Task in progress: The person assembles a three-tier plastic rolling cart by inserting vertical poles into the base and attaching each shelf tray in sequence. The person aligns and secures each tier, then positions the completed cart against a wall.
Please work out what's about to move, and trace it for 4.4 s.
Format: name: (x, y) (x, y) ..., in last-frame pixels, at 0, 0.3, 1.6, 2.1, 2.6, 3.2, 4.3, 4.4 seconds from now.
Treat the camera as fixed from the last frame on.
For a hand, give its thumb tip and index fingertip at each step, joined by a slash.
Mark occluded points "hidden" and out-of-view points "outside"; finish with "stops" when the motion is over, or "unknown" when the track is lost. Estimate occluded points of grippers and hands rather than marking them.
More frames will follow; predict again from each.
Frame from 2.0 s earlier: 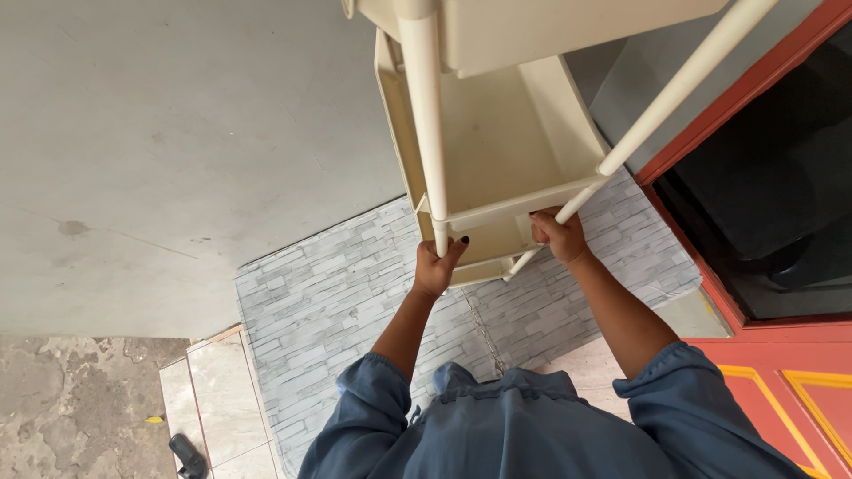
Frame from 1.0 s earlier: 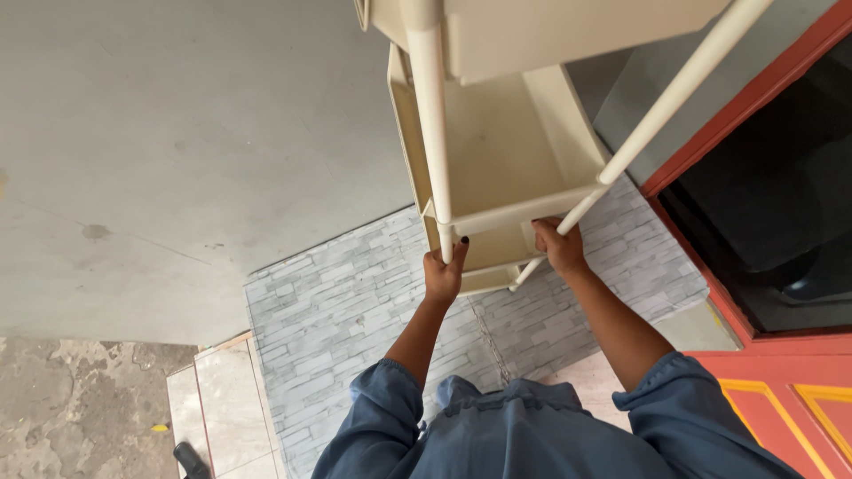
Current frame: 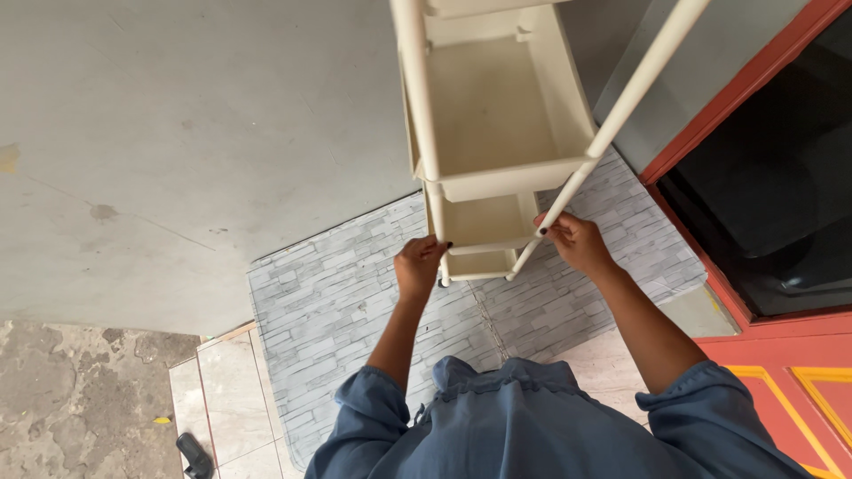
cream plastic tiered rolling cart: (495, 140) (494, 126) (478, 135) (485, 147) (488, 149) (494, 157) (497, 148) (497, 146)
left hand: (445, 243)/(437, 238) (424, 217)/(418, 209) (467, 265)/(456, 253) (426, 262)/(421, 247) (421, 256)/(408, 240) (431, 224)/(426, 256) (427, 224)/(422, 252) (427, 224)/(422, 251)
right hand: (543, 232)/(537, 222) (519, 245)/(514, 238) (509, 227)/(506, 219) (489, 241)/(482, 233) (578, 216)/(593, 193) (576, 175)/(582, 207) (569, 181)/(574, 206) (568, 180)/(574, 207)

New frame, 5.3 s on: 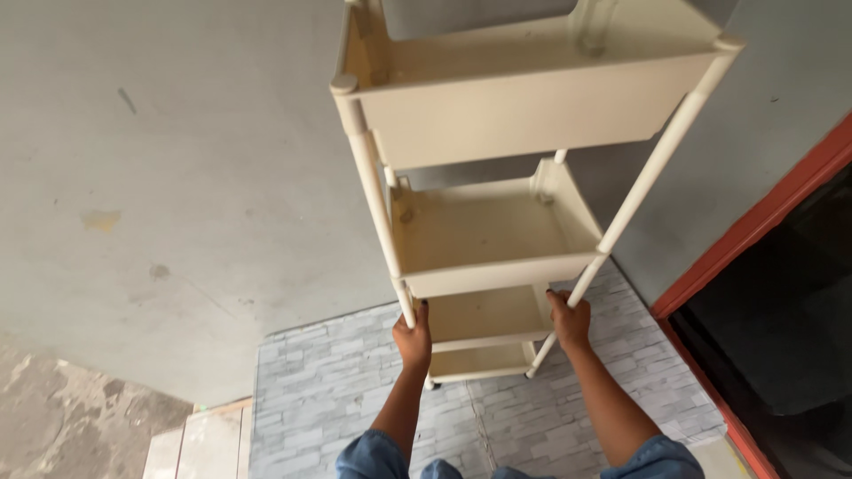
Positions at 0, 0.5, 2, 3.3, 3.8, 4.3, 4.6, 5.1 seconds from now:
cream plastic tiered rolling cart: (493, 233) (492, 238) (501, 248) (496, 246) (503, 268) (504, 269) (507, 269) (511, 271)
left hand: (423, 306)/(425, 322) (427, 305)/(422, 328) (409, 218)/(416, 241) (412, 210)/(410, 240) (377, 161)/(394, 179) (367, 166)/(393, 190) (387, 158)/(385, 168) (356, 74)/(371, 58)
right hand: (549, 293)/(556, 313) (551, 292)/(559, 311) (614, 184)/(618, 220) (598, 186)/(615, 216) (685, 138)/(655, 166) (698, 138)/(659, 176) (680, 140)/(659, 152) (821, 40)/(732, 31)

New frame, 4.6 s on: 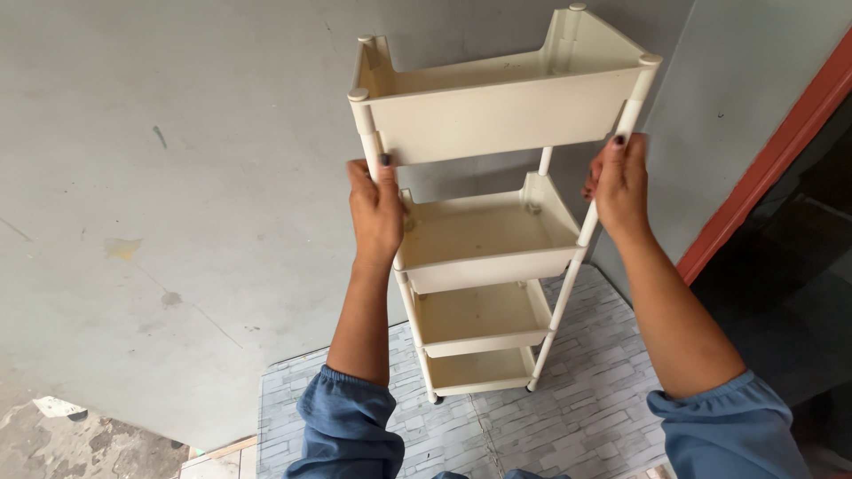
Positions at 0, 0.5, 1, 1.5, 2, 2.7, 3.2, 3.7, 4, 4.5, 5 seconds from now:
cream plastic tiered rolling cart: (490, 247) (493, 243) (493, 236) (492, 236) (491, 247) (489, 246) (483, 257) (472, 236) (461, 229) (466, 233) (471, 232)
left hand: (386, 161)/(383, 173) (362, 91)/(372, 82) (358, 105)/(371, 99) (352, 102)/(373, 86) (353, 96)/(375, 85) (365, 102)/(382, 98) (368, 207)/(364, 190) (391, 239)/(390, 228) (402, 246)/(396, 235) (379, 229)/(374, 214) (391, 236)/(393, 217)
right hand: (618, 137)/(607, 152) (703, 57)/(646, 56) (659, 65)/(633, 51) (656, 63)/(625, 53) (656, 72)/(624, 61) (657, 69)/(621, 59) (549, 254)/(595, 227) (546, 238)/(565, 212) (534, 225)/(556, 197) (431, 293)/(470, 244) (435, 297)/(468, 252)

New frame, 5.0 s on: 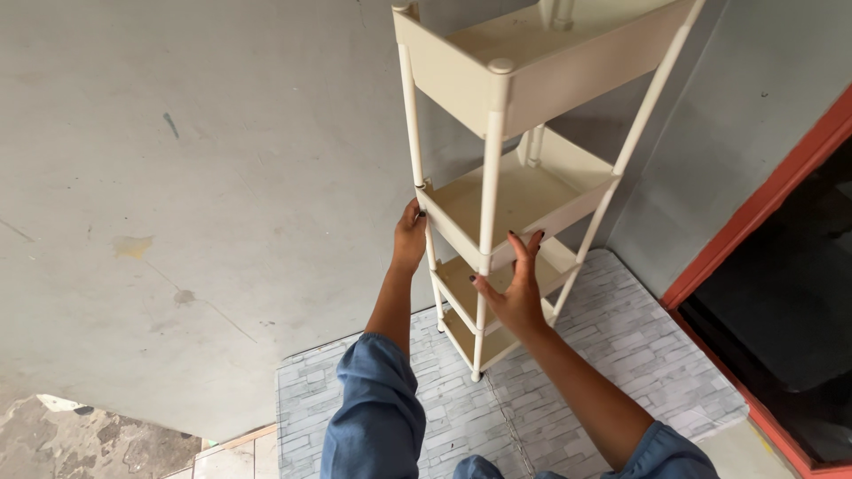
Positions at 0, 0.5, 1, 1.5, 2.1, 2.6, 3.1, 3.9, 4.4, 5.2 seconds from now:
cream plastic tiered rolling cart: (511, 213) (509, 219) (508, 217) (512, 226) (530, 231) (532, 231) stops
left hand: (422, 217)/(423, 197) (407, 211)/(414, 195) (405, 199)/(418, 193) (426, 216)/(436, 211) (464, 246)/(465, 241) (474, 232)/(469, 211) (476, 236)/(477, 222) (499, 200)/(480, 228) (490, 201)/(488, 215) (502, 220)/(480, 236)
right hand: (475, 279)/(510, 234) (509, 272)/(533, 232) (508, 272)/(529, 234) (542, 270)/(561, 233) (583, 271)/(603, 236) (596, 253)/(611, 223) (604, 245)/(605, 226) (615, 203)/(611, 222) (614, 199)/(608, 210) (609, 211)/(607, 218)

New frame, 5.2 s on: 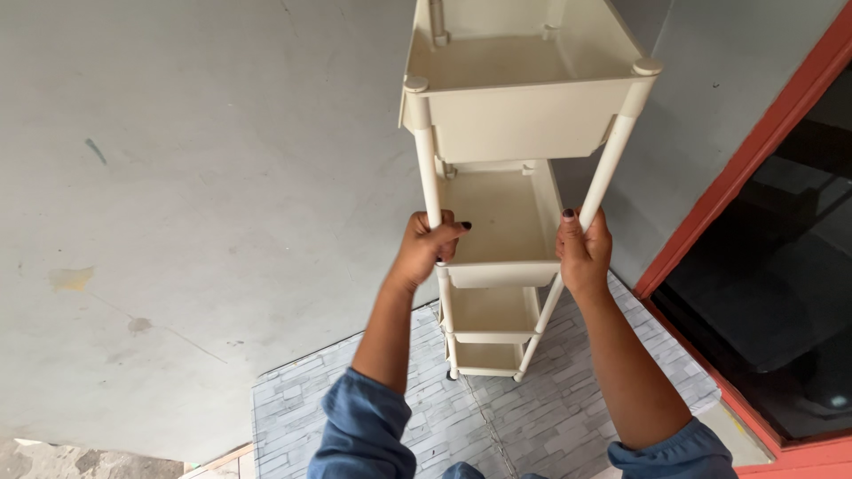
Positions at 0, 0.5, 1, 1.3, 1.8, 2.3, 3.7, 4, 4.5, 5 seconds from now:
left hand: (463, 226)/(442, 245) (451, 204)/(443, 230) (453, 206)/(444, 234) (456, 202)/(443, 229) (462, 212)/(440, 240) (450, 203)/(444, 229) (442, 196)/(441, 233) (445, 212)/(436, 244) (413, 256)/(405, 243) (462, 283)/(448, 298)
right hand: (568, 213)/(567, 219) (560, 213)/(559, 219) (559, 215)/(560, 223) (549, 206)/(558, 232) (551, 224)/(586, 235) (549, 209)/(571, 231) (555, 193)/(554, 224) (544, 212)/(567, 248) (574, 241)/(577, 230) (518, 283)/(522, 292)

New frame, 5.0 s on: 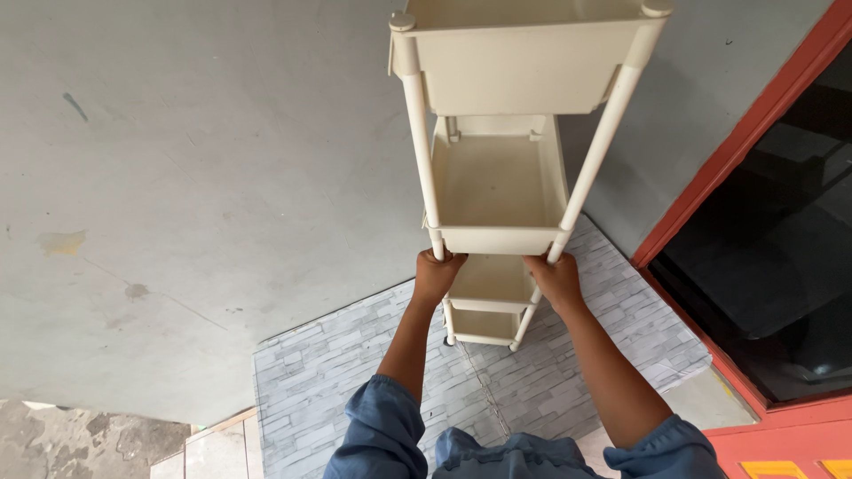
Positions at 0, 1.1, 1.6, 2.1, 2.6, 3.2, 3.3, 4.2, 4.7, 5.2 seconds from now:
left hand: (465, 254)/(451, 269) (467, 254)/(465, 254) (451, 250)/(422, 227) (461, 224)/(428, 195) (460, 223)/(432, 197) (442, 216)/(432, 210) (445, 218)/(434, 211) (440, 207)/(434, 192) (438, 218)/(440, 208) (439, 209)/(433, 202)
right hand: (523, 254)/(527, 263) (522, 259)/(527, 260) (536, 253)/(561, 227) (545, 232)/(566, 204) (550, 234)/(567, 198) (559, 224)/(569, 216) (561, 222)/(568, 215) (566, 214)/(571, 199) (572, 221)/(566, 210) (558, 210)/(568, 200)

